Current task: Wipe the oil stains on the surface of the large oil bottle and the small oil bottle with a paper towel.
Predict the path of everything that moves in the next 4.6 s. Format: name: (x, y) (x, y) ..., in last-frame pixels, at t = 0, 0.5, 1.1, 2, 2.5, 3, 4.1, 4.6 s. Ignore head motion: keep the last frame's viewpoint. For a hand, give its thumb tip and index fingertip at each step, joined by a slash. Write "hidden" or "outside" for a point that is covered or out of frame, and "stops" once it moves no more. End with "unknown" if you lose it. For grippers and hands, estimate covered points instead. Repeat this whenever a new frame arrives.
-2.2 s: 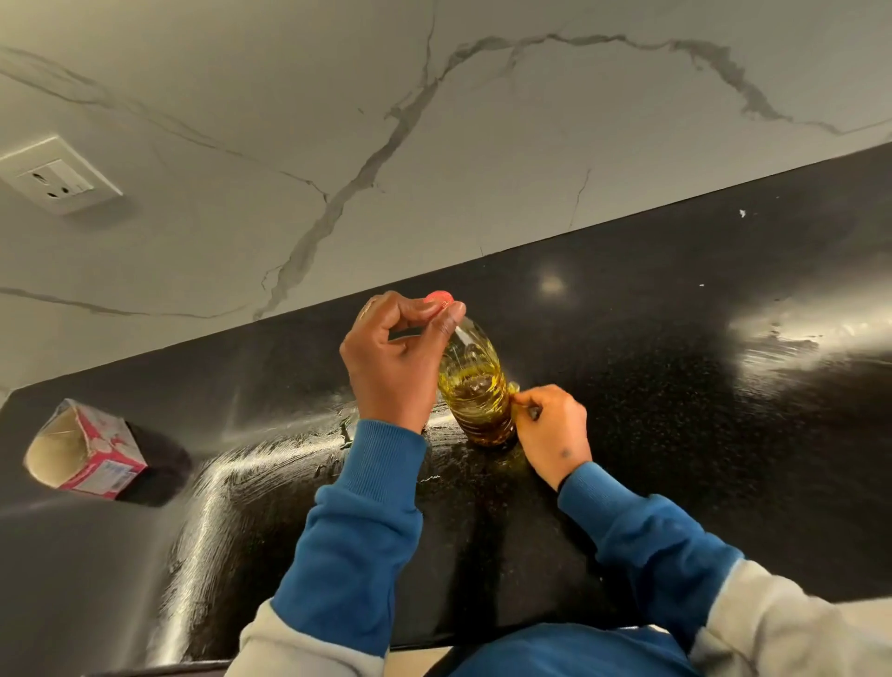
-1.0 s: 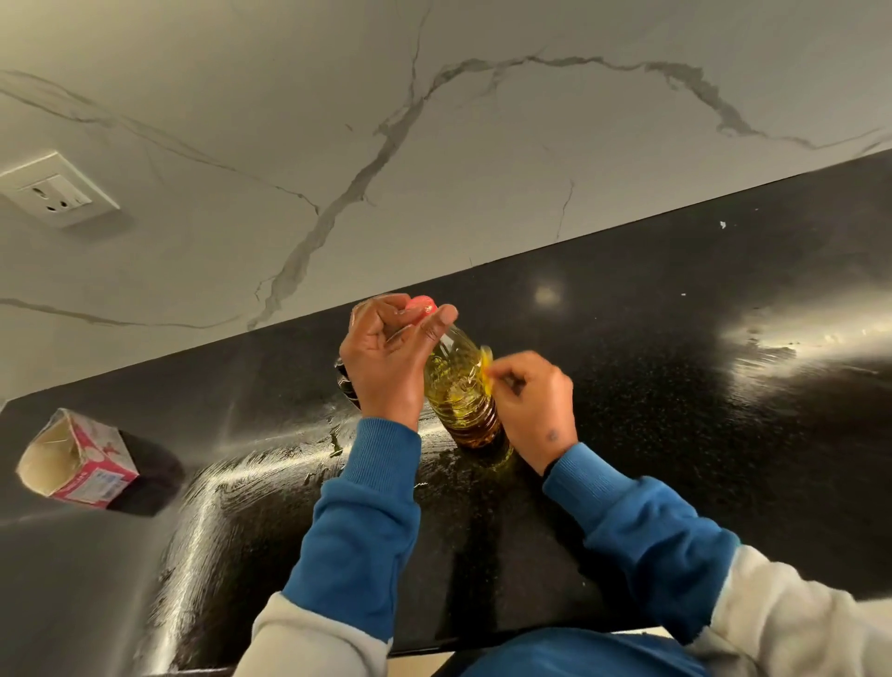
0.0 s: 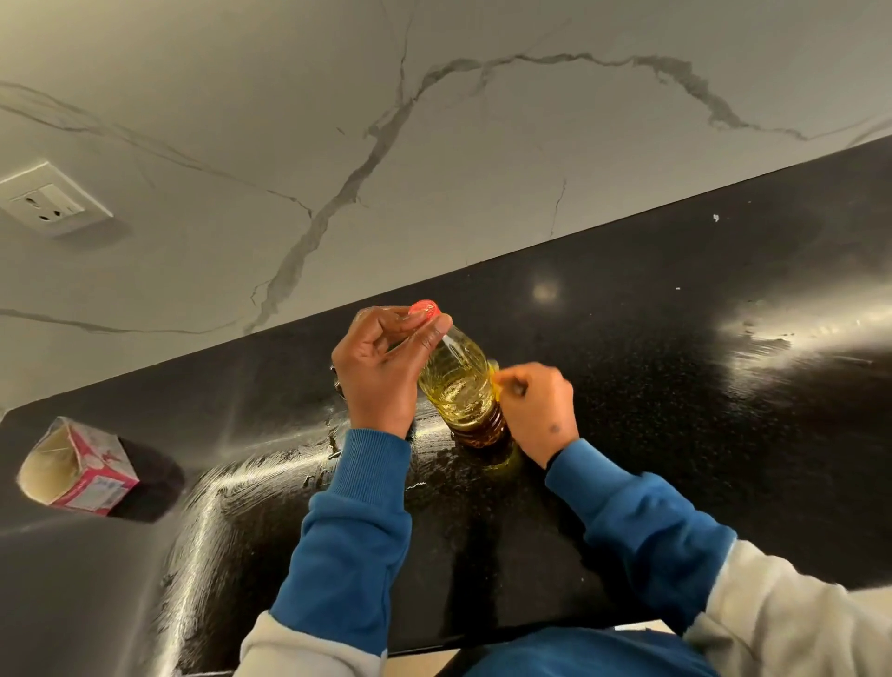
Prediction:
small yellow sponge piece: (495, 377) (499, 389) (473, 342) (507, 406) (450, 307) (489, 372) (468, 315) (486, 334)
left hand: (443, 319)/(424, 317) (440, 315)/(432, 321) (435, 314)/(417, 311) (436, 314)/(420, 321) (440, 316)/(424, 322) (447, 300)/(425, 319) (439, 308)/(424, 309) (444, 295)/(428, 313)
right hand: (506, 385)/(494, 381) (510, 402)/(496, 405) (490, 355)/(475, 350) (511, 417)/(497, 418) (468, 329)/(448, 311) (501, 378)/(489, 382) (491, 333)/(471, 314) (497, 343)/(484, 345)

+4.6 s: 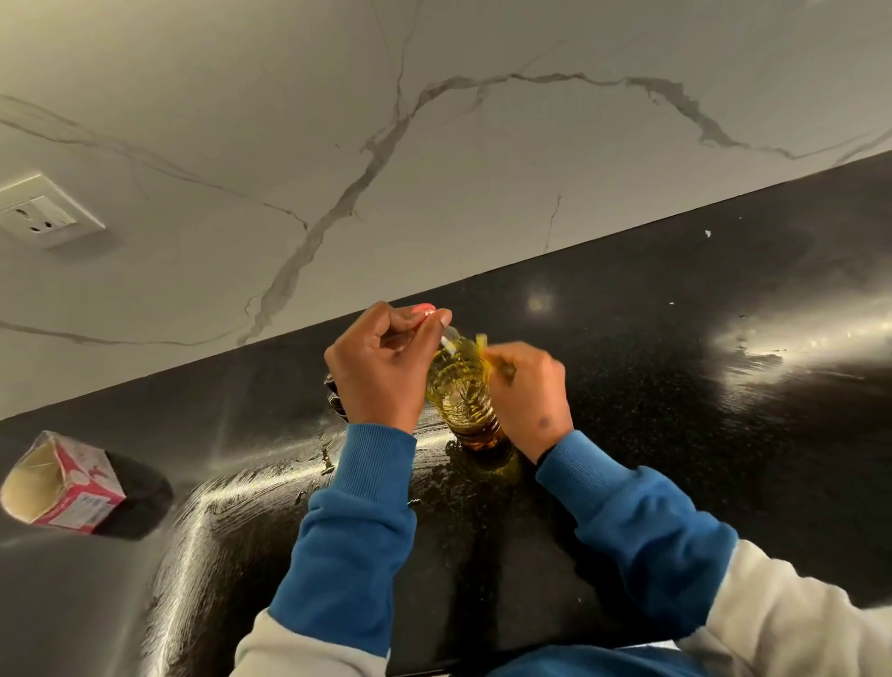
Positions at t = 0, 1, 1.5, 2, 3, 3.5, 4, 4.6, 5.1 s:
large oil bottle with red cap: (459, 382) (465, 381) (472, 382) (475, 384) (481, 375) (476, 379) (473, 375) stops
small yellow sponge piece: (482, 350) (464, 317) (498, 374) (509, 382) (522, 405) (494, 350) (473, 319) (486, 357) (501, 387)
left hand: (441, 313)/(424, 330) (449, 320)/(436, 317) (453, 306)/(440, 330) (463, 316)/(446, 324) (459, 318)/(449, 319) (452, 308)/(438, 318) (451, 315)/(437, 313) (451, 320)/(436, 322) (461, 307)/(440, 318)
right hand: (493, 359)/(480, 361) (489, 338)/(467, 320) (514, 382)/(502, 401) (520, 389)/(501, 386) (534, 415)/(519, 425) (503, 358)/(492, 355) (489, 328)/(476, 317) (490, 357)/(481, 359) (513, 393)/(489, 388)

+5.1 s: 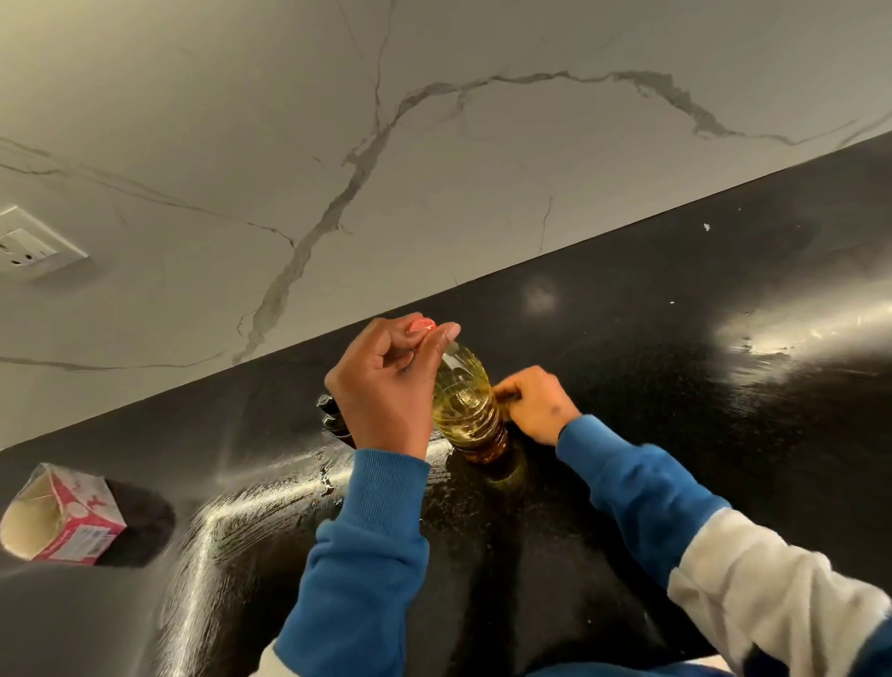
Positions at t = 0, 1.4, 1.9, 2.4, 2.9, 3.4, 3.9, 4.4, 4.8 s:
large oil bottle with red cap: (461, 395) (412, 401) (92, 519) outside outside outside outside outside outside
small yellow sponge piece: (499, 401) (492, 438) (348, 482) (160, 624) (207, 566) (119, 562) (111, 544) (162, 518) (188, 544)
left hand: (449, 328)/(428, 341) (465, 407)/(417, 388) (128, 482)/(140, 462) outside outside outside outside outside/(31, 502) outside
right hand: (512, 406)/(487, 402) (496, 436)/(486, 426) (356, 481)/(346, 461) (181, 607)/(151, 603) (204, 559)/(203, 545) (131, 550)/(105, 546) (117, 541)/(110, 527) (170, 510)/(154, 505) (193, 535)/(173, 533)

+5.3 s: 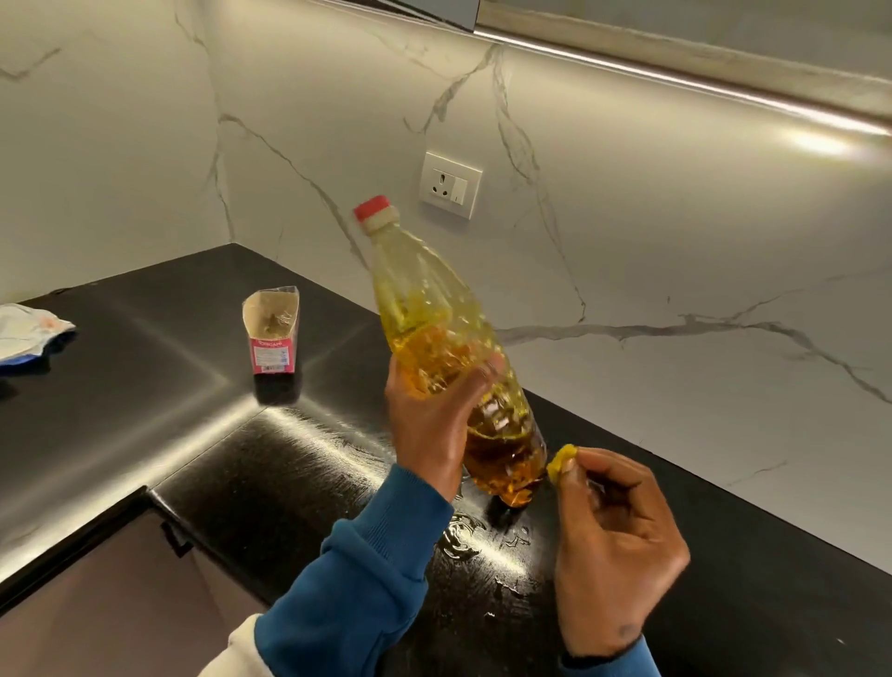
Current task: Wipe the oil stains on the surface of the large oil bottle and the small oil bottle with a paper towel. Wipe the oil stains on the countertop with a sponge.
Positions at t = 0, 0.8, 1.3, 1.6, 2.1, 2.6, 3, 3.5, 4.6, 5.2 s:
large oil bottle with red cap: (449, 360) (534, 443) (549, 456) (552, 456) (550, 461) (548, 443) (602, 469) (653, 476) (637, 473) (637, 473)
small yellow sponge piece: (562, 462) (586, 381) (604, 319) (623, 314) (615, 360) (608, 396) (671, 485) (676, 551) (614, 591) (523, 581)
left hand: (505, 369)/(442, 325) (561, 484)/(531, 402) (566, 502)/(549, 410) (570, 504)/(553, 415) (570, 505)/(554, 419) (577, 492)/(543, 410) (627, 526)/(597, 442) (667, 519)/(643, 455) (590, 549)/(585, 524) (461, 553)/(461, 535)
right hand: (563, 462)/(582, 450) (572, 320)/(561, 318) (633, 324)/(618, 296) (643, 326)/(649, 290) (628, 317)/(597, 301) (618, 390)/(609, 359) (671, 480)/(656, 450) (664, 545)/(664, 498) (596, 583)/(593, 560) (526, 601)/(531, 612)

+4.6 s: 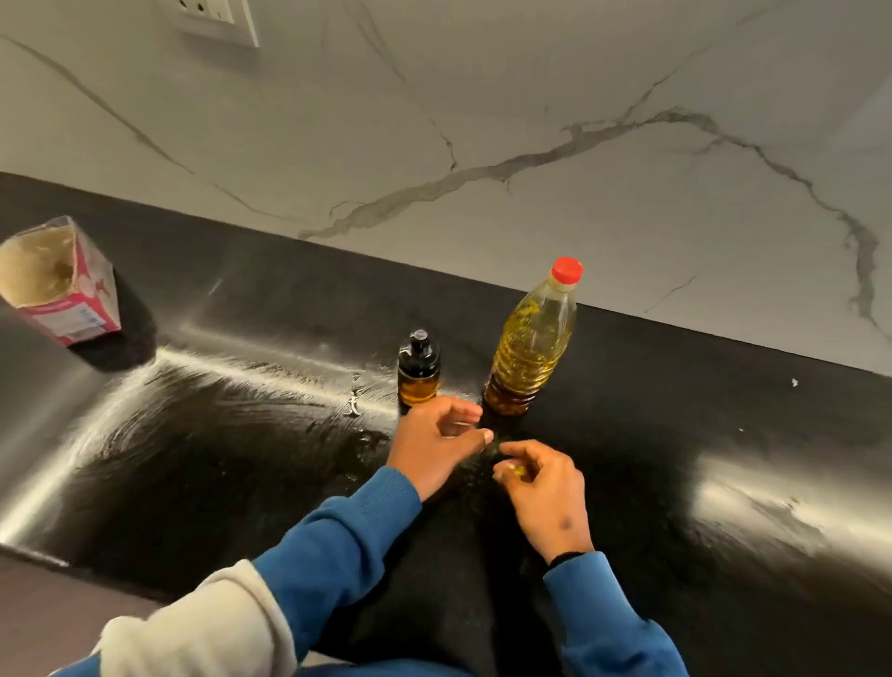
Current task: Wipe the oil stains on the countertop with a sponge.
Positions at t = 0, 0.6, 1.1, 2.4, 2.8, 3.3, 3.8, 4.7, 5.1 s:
small yellow sponge piece: (519, 469) (430, 483) (436, 505) (428, 446) (399, 473) (365, 489) (312, 508) (355, 388) (324, 407)
left hand: (488, 438)/(480, 414) (344, 489)/(339, 470) (299, 498)/(288, 466) (281, 507)/(264, 489) (281, 507)/(265, 488) (265, 504)/(240, 470) (253, 511)/(246, 476) (245, 518)/(233, 469) (245, 518)/(231, 468)
right hand: (501, 466)/(495, 445) (437, 500)/(440, 512) (378, 547)/(403, 490) (369, 494)/(404, 437) (378, 536)/(394, 465) (326, 568)/(338, 489) (291, 582)/(300, 499) (307, 431)/(338, 384) (310, 462)/(330, 406)

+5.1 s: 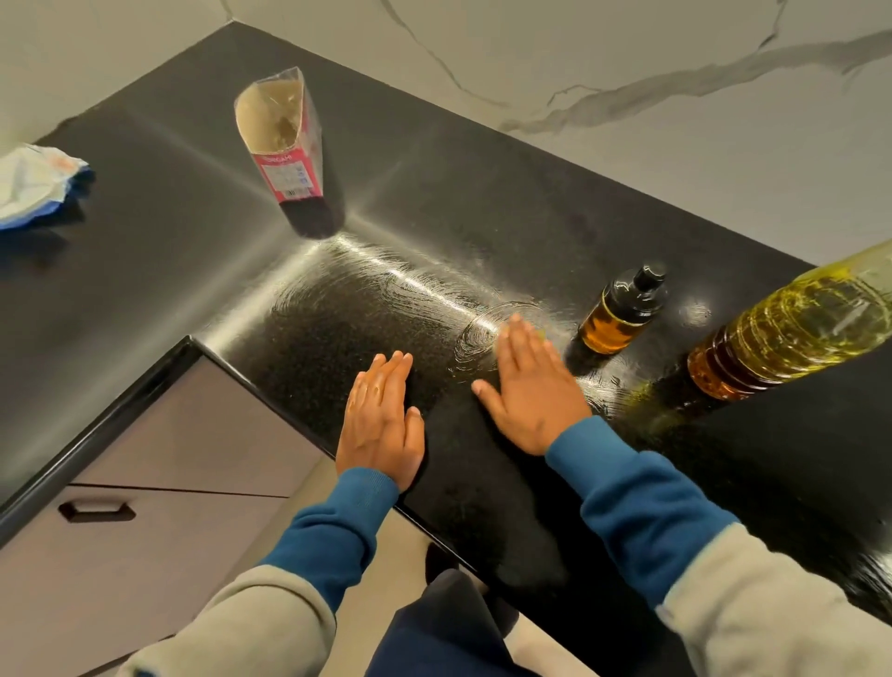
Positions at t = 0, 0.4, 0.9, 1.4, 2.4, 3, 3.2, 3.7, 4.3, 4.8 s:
small yellow sponge piece: (503, 325) (466, 336) (451, 339) (443, 356) (471, 318) (481, 282) (395, 321) (395, 296) (351, 278) (385, 282)
left hand: (408, 410)/(402, 358) (409, 411)/(400, 356) (404, 405)/(387, 350) (365, 373)/(370, 336) (364, 380)/(367, 329) (363, 384)/(362, 327) (362, 383)/(359, 326) (357, 373)/(346, 318) (296, 355)/(278, 305) (286, 353)/(288, 312)
right hand: (478, 377)/(506, 325) (430, 388)/(447, 331) (415, 386)/(435, 333) (401, 403)/(433, 351) (424, 352)/(459, 312) (424, 300)/(462, 271) (373, 359)/(396, 315) (359, 334)/(384, 293) (309, 312)/(339, 272) (334, 311)/(368, 278)

